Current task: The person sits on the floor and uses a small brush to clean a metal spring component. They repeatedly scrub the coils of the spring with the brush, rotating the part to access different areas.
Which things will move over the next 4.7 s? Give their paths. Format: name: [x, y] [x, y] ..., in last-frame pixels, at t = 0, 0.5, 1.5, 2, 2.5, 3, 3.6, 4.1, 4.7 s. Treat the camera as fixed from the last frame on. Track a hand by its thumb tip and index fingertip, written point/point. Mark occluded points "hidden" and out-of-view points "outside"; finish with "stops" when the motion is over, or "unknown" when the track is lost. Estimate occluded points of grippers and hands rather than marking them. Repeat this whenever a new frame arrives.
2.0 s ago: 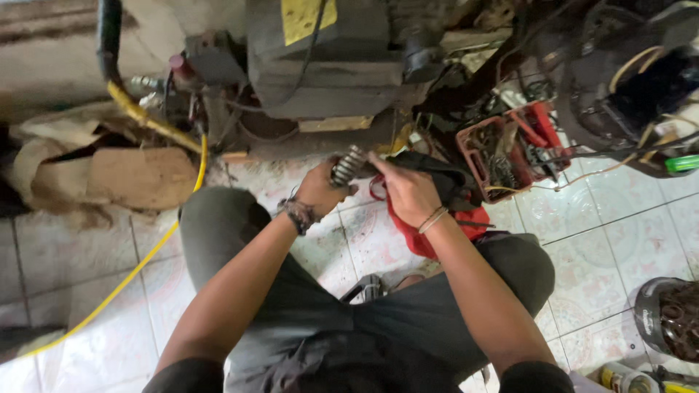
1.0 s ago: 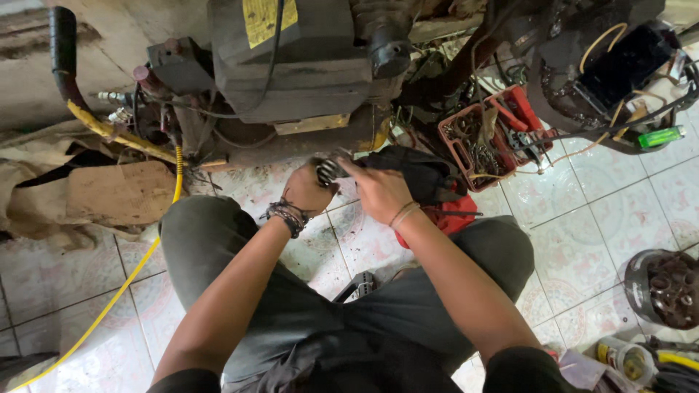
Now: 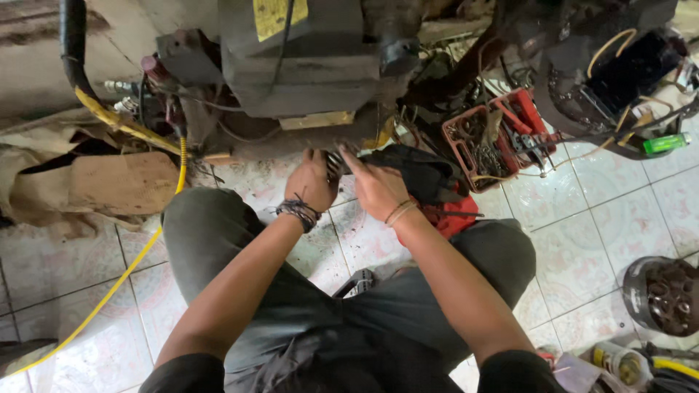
small cleaning brush: [342, 148] [348, 168] [342, 156] [347, 166] [344, 151] [349, 153] stops
left hand: [337, 180]/[324, 160] [326, 177]/[312, 160] [338, 183]/[327, 157] [329, 180]/[315, 157] [332, 181]/[325, 164] [326, 169]/[325, 176] [316, 170]/[316, 161] [330, 179]/[326, 162] [314, 164]/[316, 151]
right hand: [358, 181]/[340, 150] [368, 184]/[351, 166] [355, 186]/[340, 158] [367, 189]/[347, 166] [360, 188]/[342, 161] [356, 182]/[341, 149] [372, 184]/[355, 155] [364, 175]/[347, 145] [367, 183]/[352, 162]

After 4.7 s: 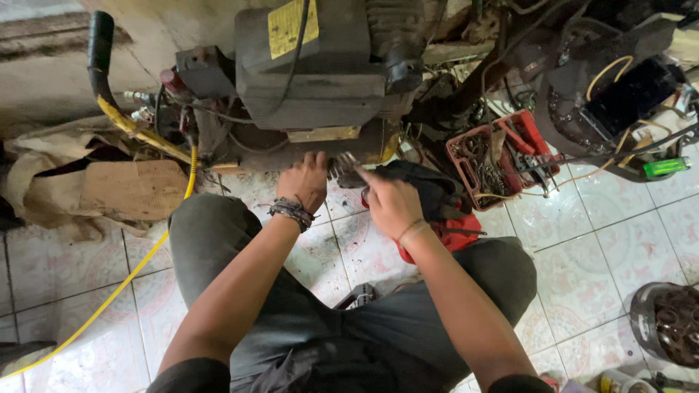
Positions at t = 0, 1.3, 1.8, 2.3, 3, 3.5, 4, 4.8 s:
metal coil spring: [335, 166] [341, 182] [352, 195] [353, 186] [340, 174] [336, 176] [347, 182] [336, 179]
small cleaning brush: [354, 164] [354, 173] [358, 186] [378, 175] [352, 160] [342, 164] [348, 158] [343, 161]
left hand: [317, 176]/[320, 163] [329, 184]/[328, 179] [340, 193]/[340, 189] [338, 188]/[335, 184] [328, 176]/[330, 169] [342, 187]/[333, 172] [351, 194]/[343, 172] [349, 188]/[339, 178]
right hand: [368, 196]/[354, 174] [364, 204]/[351, 183] [372, 193]/[361, 188] [395, 188]/[378, 177] [364, 194]/[349, 164] [361, 191]/[341, 165] [361, 186]/[347, 156] [362, 191]/[343, 161]

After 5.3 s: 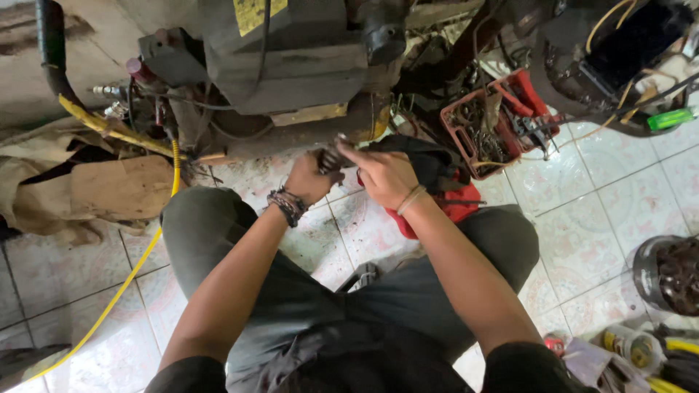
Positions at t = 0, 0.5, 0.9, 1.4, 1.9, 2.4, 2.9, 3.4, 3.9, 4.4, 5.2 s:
metal coil spring: [327, 163] [324, 155] [323, 155] [327, 158] [316, 158] [322, 167] [324, 163] [331, 156] [338, 167] [335, 163] [340, 169]
small cleaning brush: [341, 143] [349, 141] [346, 141] [334, 148] [357, 147] [366, 141] [355, 132] [386, 128] [386, 154] [376, 145] [358, 144]
left hand: [346, 174]/[334, 173] [336, 167]/[335, 166] [343, 158]/[335, 154] [349, 158]/[341, 146] [333, 158]/[329, 152] [343, 162]/[341, 160] [341, 159]/[341, 160] [340, 137]/[344, 135] [348, 153]/[351, 154] [353, 163]/[353, 160] [358, 172]/[355, 161]
right hand: [364, 169]/[338, 148] [372, 170]/[351, 145] [366, 172]/[347, 158] [358, 172]/[333, 153] [379, 165]/[361, 150] [387, 165]/[368, 147] [384, 162]/[361, 139] [397, 143]/[381, 131] [395, 168]/[384, 158] [394, 158]/[379, 143] [375, 163]/[356, 148]

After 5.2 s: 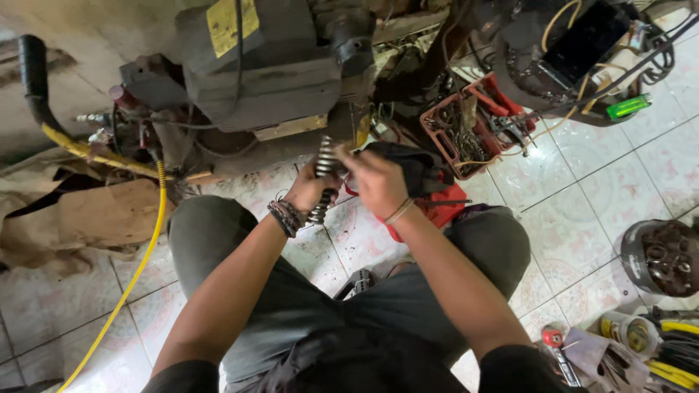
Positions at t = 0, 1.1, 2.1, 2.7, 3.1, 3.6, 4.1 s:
small cleaning brush: [339, 152] [335, 156] [355, 145] [345, 152] [349, 154] [343, 139] [333, 151]
left hand: [341, 179]/[338, 169] [346, 183]/[341, 170] [330, 163]/[332, 163] [338, 170]/[335, 166] [330, 171]/[326, 162] [334, 175]/[334, 169] [341, 178]/[338, 168]
right hand: [357, 169]/[337, 155] [356, 172]/[333, 162] [373, 156]/[356, 145] [360, 164]/[340, 151] [363, 163]/[349, 156] [364, 152]/[339, 140] [357, 163]/[334, 151]

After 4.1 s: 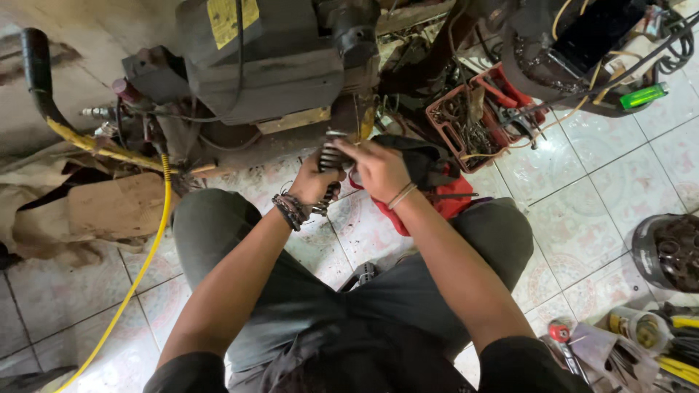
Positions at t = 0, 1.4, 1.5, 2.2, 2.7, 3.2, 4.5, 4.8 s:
metal coil spring: [329, 169] [325, 165] [319, 162] [312, 158] [322, 164] [320, 164] [327, 172] [323, 166]
small cleaning brush: [336, 144] [334, 154] [353, 149] [350, 150] [334, 150] [340, 154] [331, 155] [330, 154]
left hand: [344, 172]/[341, 161] [341, 164]/[340, 161] [336, 160]/[333, 157] [327, 157]/[322, 152] [341, 166]/[338, 163] [337, 165]/[336, 164] [341, 173]/[341, 163] [336, 171]/[340, 160]
right hand: [360, 156]/[337, 143] [356, 166]/[333, 156] [376, 159]/[356, 149] [370, 161]/[350, 153] [356, 164]/[331, 155] [360, 162]/[339, 155] [355, 170]/[330, 158] [350, 165]/[326, 156]

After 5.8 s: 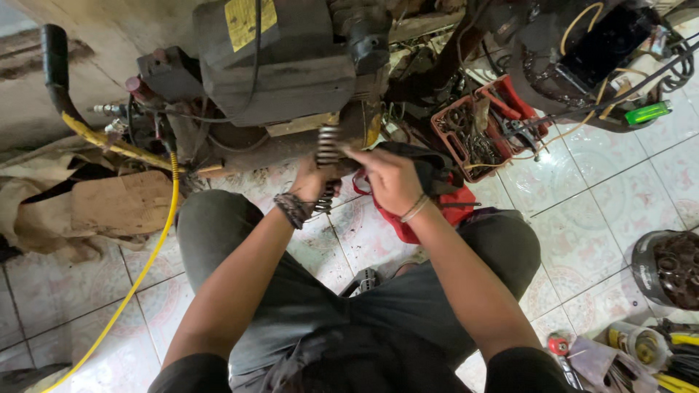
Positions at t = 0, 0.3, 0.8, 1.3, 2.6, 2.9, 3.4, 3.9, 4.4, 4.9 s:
small cleaning brush: [346, 150] [358, 155] [334, 161] [348, 153] [332, 159] [346, 149] [334, 155] [352, 153] [351, 140] [335, 156]
left hand: [342, 168]/[343, 167] [352, 167]/[349, 164] [351, 173]/[348, 171] [340, 166]/[339, 167] [355, 176]/[350, 174] [348, 172]/[345, 168] [348, 173]/[346, 156] [342, 171]/[341, 177] [342, 173]/[341, 165] [350, 174]/[348, 169]
right hand: [370, 167]/[346, 154] [383, 166]/[360, 156] [349, 172]/[328, 164] [361, 167]/[346, 159] [350, 174]/[328, 164] [364, 166]/[340, 150] [352, 171]/[329, 156] [373, 165]/[351, 152] [373, 161]/[349, 143] [355, 173]/[330, 156]

